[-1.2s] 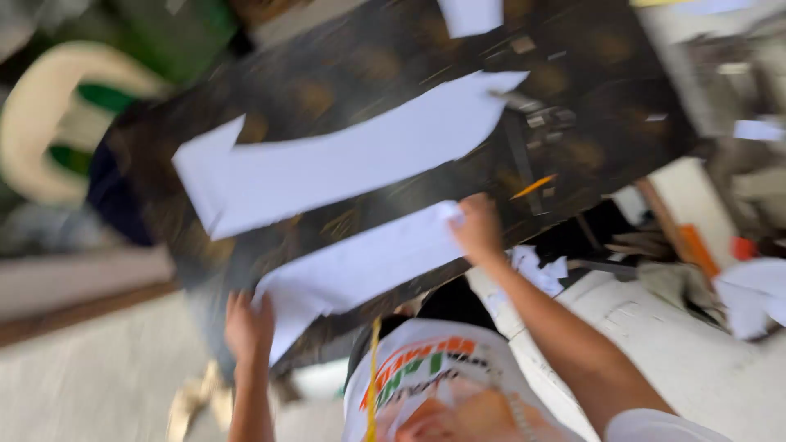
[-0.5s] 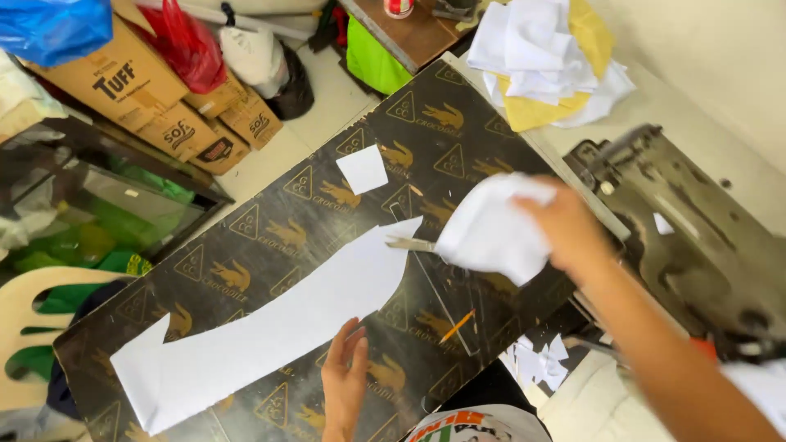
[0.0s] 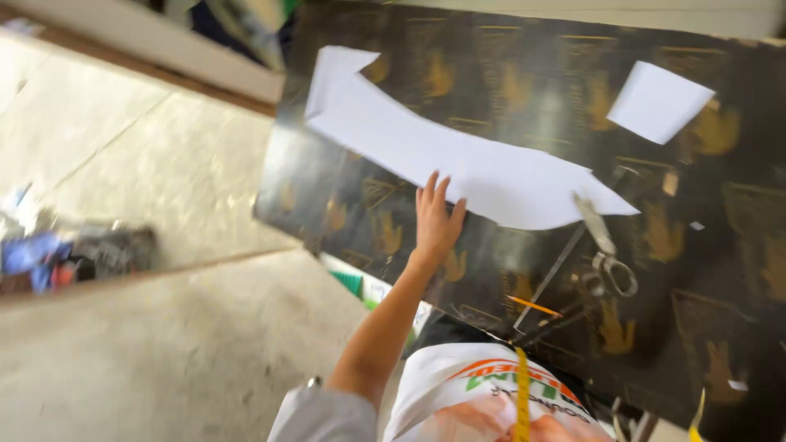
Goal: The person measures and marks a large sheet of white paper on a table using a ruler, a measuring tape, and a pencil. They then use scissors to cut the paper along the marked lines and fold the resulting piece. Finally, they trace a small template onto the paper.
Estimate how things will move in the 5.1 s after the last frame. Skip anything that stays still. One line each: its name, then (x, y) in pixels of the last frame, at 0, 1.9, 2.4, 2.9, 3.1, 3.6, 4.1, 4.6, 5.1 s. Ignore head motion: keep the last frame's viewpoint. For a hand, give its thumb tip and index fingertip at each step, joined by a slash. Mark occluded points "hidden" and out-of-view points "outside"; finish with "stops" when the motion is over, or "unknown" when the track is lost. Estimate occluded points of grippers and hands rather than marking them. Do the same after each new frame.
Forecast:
orange pencil: (534, 306) (534, 306) (534, 306) (534, 306) (528, 326) (521, 350) outside outside outside
long dark ruler: (559, 273) (559, 273) (559, 273) (559, 273) (559, 273) (559, 273) (559, 273) (545, 291) (541, 434)
left hand: (462, 199)/(447, 177) (553, 315)/(552, 289) (492, 328)/(501, 312) (517, 351)/(540, 341) (511, 349)/(535, 342) (523, 369)/(545, 366) (501, 372)/(537, 355) (494, 366)/(511, 363) (466, 382)/(485, 384)

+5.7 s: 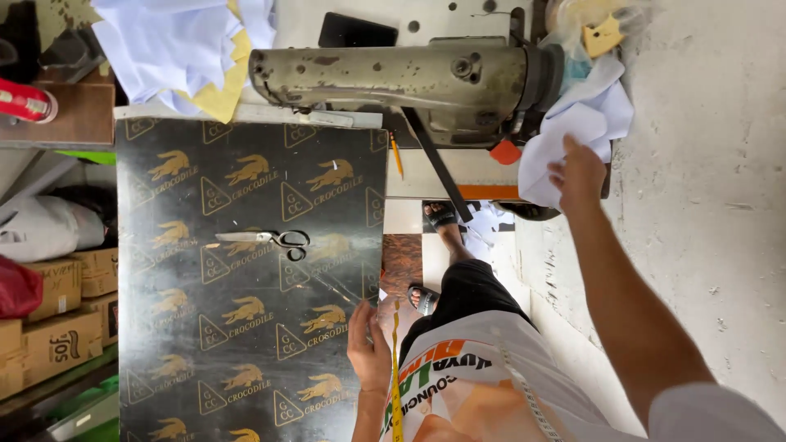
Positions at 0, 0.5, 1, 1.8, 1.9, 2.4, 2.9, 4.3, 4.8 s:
long narrow white fabric strip: (555, 151) (426, 259) (327, 385) (319, 389) (320, 386) (320, 376) (307, 405) (333, 385) (298, 389)
left hand: (372, 322)/(368, 305) (376, 276)/(390, 266) outside/(228, 429) outside outside outside outside outside (218, 439)/outside
right hand: (565, 140)/(566, 149) (422, 296)/(427, 292) (368, 400)/(377, 391) (331, 352)/(321, 331) (331, 347)/(326, 336) (322, 341)/(318, 329) (313, 341)/(312, 346) (332, 333)/(330, 332) (353, 352)/(343, 346)

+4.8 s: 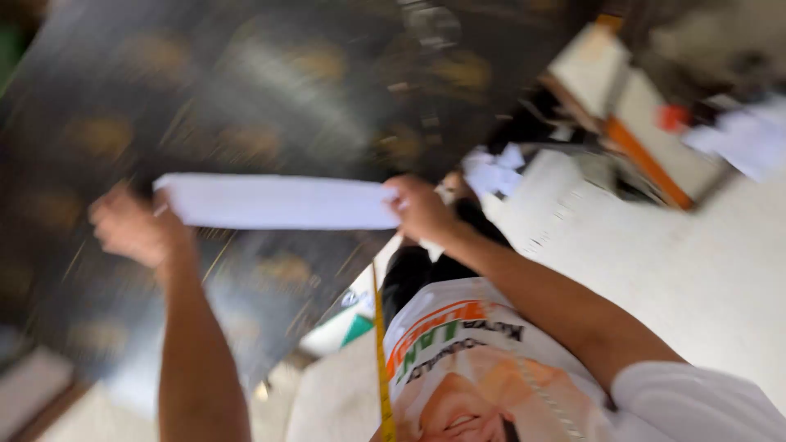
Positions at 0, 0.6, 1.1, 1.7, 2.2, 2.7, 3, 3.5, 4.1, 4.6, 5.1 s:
small beige and pink card template: hidden hidden hidden hidden hidden (674, 208) (630, 205) (600, 187) (611, 199) (619, 175) (510, 176)
bunch of black and white card tags: hidden hidden hidden hidden hidden (661, 211) (625, 216) (622, 209) (619, 223) (628, 215) hidden
left hand: (163, 191)/(129, 191) (329, 165)/(301, 143) (619, 203)/(638, 184) (589, 204)/(587, 204) (623, 207)/(628, 198) (639, 239)/(660, 223) (617, 195)/(587, 179) (602, 178)/(585, 164) (607, 192)/(599, 180) (617, 163)/(621, 173) (511, 161)/(500, 162)
right hand: (397, 201)/(391, 188) (610, 206)/(628, 190) (648, 195)/(648, 188) (618, 207)/(612, 208) (655, 212)/(635, 199) (659, 209)/(648, 206) (630, 207)/(620, 202) (610, 199)/(603, 198) (610, 205)/(595, 205) (644, 196)/(619, 197) (651, 164)/(638, 154)

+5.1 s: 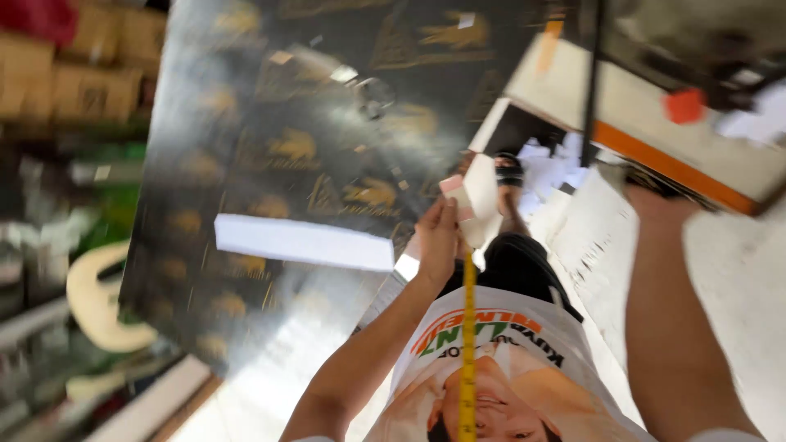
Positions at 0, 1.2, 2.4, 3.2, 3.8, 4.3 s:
orange pencil: (549, 43) (549, 43) (562, 25) (397, 164) (330, 245) (303, 227)
long narrow white fabric strip: (303, 243) (280, 261) (247, 255) stops
small beige and pink card template: (462, 211) (356, 261) (294, 269) (302, 256) (311, 249) (304, 248)
left hand: (458, 199)/(457, 196) (310, 271)/(295, 267) (298, 274)/(304, 278) (311, 267)/(293, 265) (303, 238)/(283, 240) (314, 273)/(321, 276)
right hand: (669, 159)/(654, 147) (365, 267)/(371, 265) (530, 73)/(548, 38) (405, 174)/(396, 173) (341, 248)/(323, 243) (305, 237)/(312, 237)

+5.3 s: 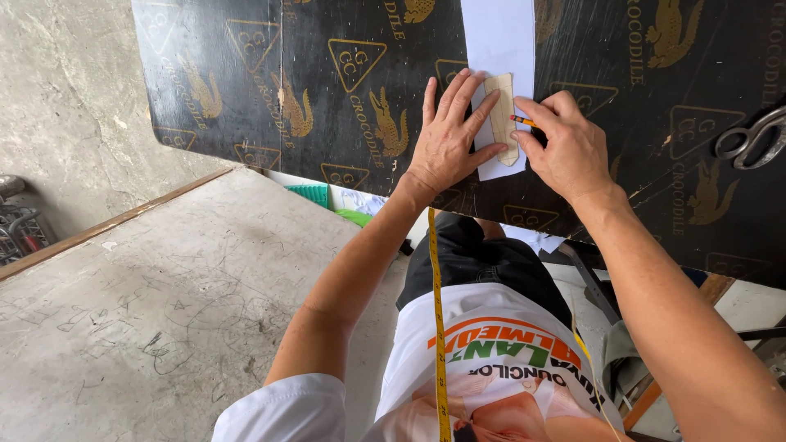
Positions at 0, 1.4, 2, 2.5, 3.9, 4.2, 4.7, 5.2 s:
orange pencil: (527, 122) (530, 122) (529, 121) (529, 122) (533, 129) (569, 126) (554, 122) (536, 192)
small beige and pink card template: (502, 118) (503, 122) (504, 119) (502, 118) (510, 132) stops
left hand: (510, 143)/(497, 92) (499, 70)/(498, 81) (506, 70)/(504, 67) (506, 137)/(504, 97) (517, 159)/(516, 108) (518, 161)/(518, 111) (514, 162)/(515, 105) (512, 162)/(511, 104)
right hand: (517, 137)/(518, 99) (516, 138)/(520, 101) (513, 141)/(520, 100) (514, 142)/(522, 98) (531, 148)/(527, 115) (554, 121)/(550, 121) (549, 125)/(546, 112) (530, 195)/(523, 181)

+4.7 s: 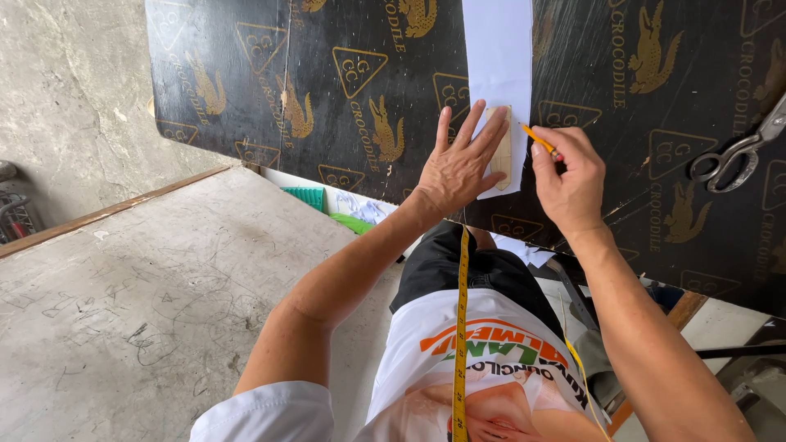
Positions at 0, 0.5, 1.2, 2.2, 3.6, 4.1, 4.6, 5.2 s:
orange pencil: (540, 140) (521, 204) (541, 90) (535, 227) (505, 213) (497, 230) (507, 211) (512, 210)
small beige and pink card template: (501, 147) (499, 148) (498, 148) (498, 153) (497, 135) stops
left hand: (503, 175)/(507, 122) (501, 175)/(502, 120) (502, 176)/(502, 117) (502, 180)/(502, 122) (504, 182)/(497, 169) stops
right hand: (536, 142)/(533, 130) (516, 206)/(510, 193) (527, 84)/(528, 75) (536, 228)/(529, 219) (503, 208)/(509, 197) (500, 219)/(498, 208) (506, 207)/(507, 199) (514, 203)/(513, 201)

